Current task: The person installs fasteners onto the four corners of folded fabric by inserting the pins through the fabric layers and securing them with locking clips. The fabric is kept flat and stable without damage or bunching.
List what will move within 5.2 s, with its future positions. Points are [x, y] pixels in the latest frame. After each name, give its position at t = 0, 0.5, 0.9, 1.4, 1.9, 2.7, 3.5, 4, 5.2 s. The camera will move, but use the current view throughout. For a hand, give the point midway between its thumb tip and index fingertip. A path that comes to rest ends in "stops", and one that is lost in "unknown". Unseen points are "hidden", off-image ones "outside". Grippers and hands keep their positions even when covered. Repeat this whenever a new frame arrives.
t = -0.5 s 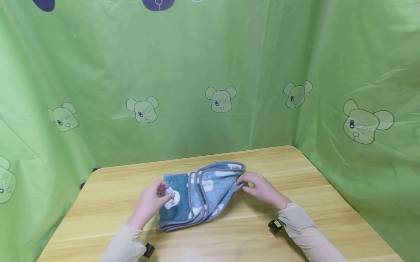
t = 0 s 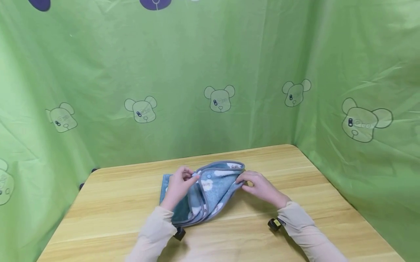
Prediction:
small light blue fastener clip: [195, 175] [213, 173] [221, 174] [228, 176] [231, 178] [233, 177] [234, 179] [234, 179] [242, 190]
left hand: [207, 175] [221, 168] [230, 169] [237, 171] [240, 172] [241, 173] [243, 176] [239, 173] [179, 169]
right hand: [248, 183] [248, 183] [247, 183] [246, 183] [246, 184] [247, 183] [247, 182] [248, 182] [256, 192]

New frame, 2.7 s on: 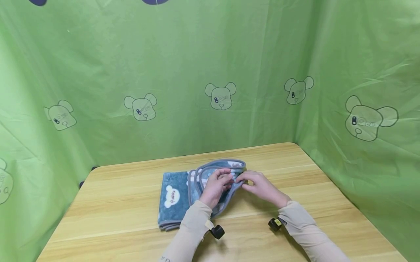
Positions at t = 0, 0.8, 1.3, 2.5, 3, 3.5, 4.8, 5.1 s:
small light blue fastener clip: [234, 176] [235, 178] [235, 178] [243, 189] [246, 200] [246, 200] [246, 200] hidden
left hand: [242, 172] [245, 175] [240, 172] [179, 168] [172, 170] [170, 173] [178, 187] [179, 187]
right hand: [248, 182] [248, 181] [249, 181] [257, 191] [261, 202] [260, 199] [215, 164] [210, 168]

